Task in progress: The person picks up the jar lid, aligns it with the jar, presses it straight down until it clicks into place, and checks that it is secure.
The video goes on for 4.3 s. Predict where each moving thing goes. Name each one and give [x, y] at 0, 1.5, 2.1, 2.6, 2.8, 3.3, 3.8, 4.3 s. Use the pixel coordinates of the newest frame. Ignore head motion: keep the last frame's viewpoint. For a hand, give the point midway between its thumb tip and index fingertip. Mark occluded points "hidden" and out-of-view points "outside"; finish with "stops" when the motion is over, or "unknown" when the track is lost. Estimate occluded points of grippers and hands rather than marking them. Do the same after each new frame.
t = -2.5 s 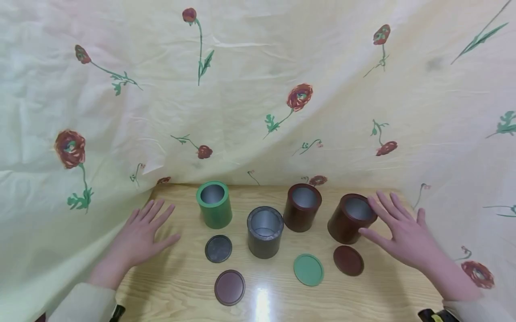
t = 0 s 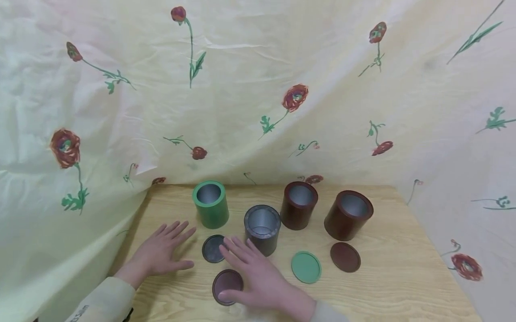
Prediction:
dark gray round lid: [215, 249] [215, 249] [215, 249] [206, 255] stops

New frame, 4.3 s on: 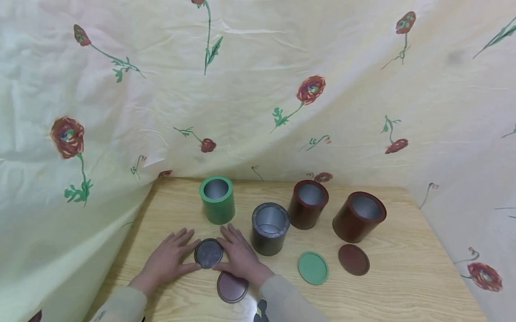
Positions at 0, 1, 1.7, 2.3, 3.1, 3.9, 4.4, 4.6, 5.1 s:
dark gray round lid: [209, 253] [201, 251] [194, 236] [210, 221] [254, 209] [270, 211] [271, 217] stops
left hand: [208, 253] [200, 252] [192, 237] [207, 221] [250, 210] [268, 212] [270, 216] stops
right hand: [223, 254] [217, 251] [211, 236] [228, 220] [271, 211] [287, 214] [287, 219] stops

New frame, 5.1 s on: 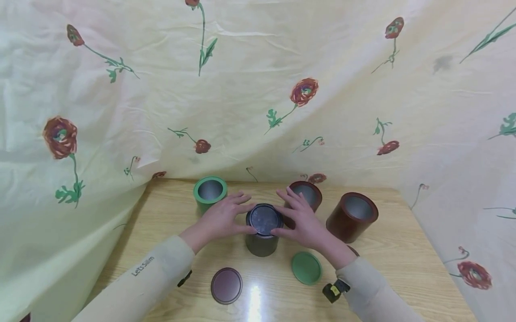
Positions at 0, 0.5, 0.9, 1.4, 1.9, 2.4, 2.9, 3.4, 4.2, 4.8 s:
left hand: [264, 219] [264, 218] [265, 217] [265, 218] [267, 219] [266, 217] [249, 222] [234, 246] [226, 274] [227, 279]

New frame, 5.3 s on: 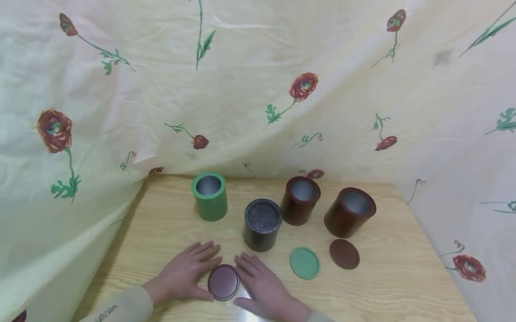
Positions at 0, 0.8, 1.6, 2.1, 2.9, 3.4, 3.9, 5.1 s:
dark red round lid: [223, 282] [220, 281] [215, 281] [218, 269] [236, 239] [260, 220] [280, 204] [305, 186]
left hand: [227, 278] [226, 281] [220, 282] [221, 269] [239, 238] [261, 220] [281, 204] [306, 186]
right hand: [242, 283] [235, 280] [231, 280] [236, 268] [255, 238] [277, 221] [296, 205] [323, 188]

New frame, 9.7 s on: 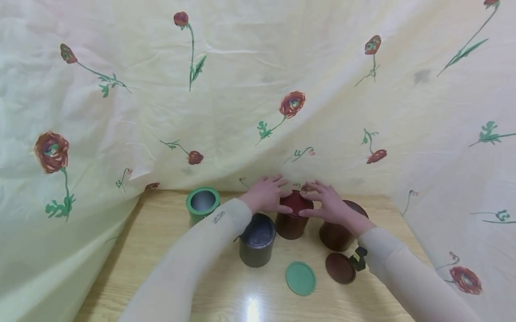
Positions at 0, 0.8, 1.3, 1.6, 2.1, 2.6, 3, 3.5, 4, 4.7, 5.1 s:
left hand: [300, 202] [294, 200] [294, 209] [293, 228] [301, 259] [305, 289] [304, 291] [300, 289] stops
right hand: [309, 203] [313, 204] [318, 222] [316, 233] [316, 247] [316, 259] [314, 265] [315, 269] [315, 272] [312, 282] [311, 286]

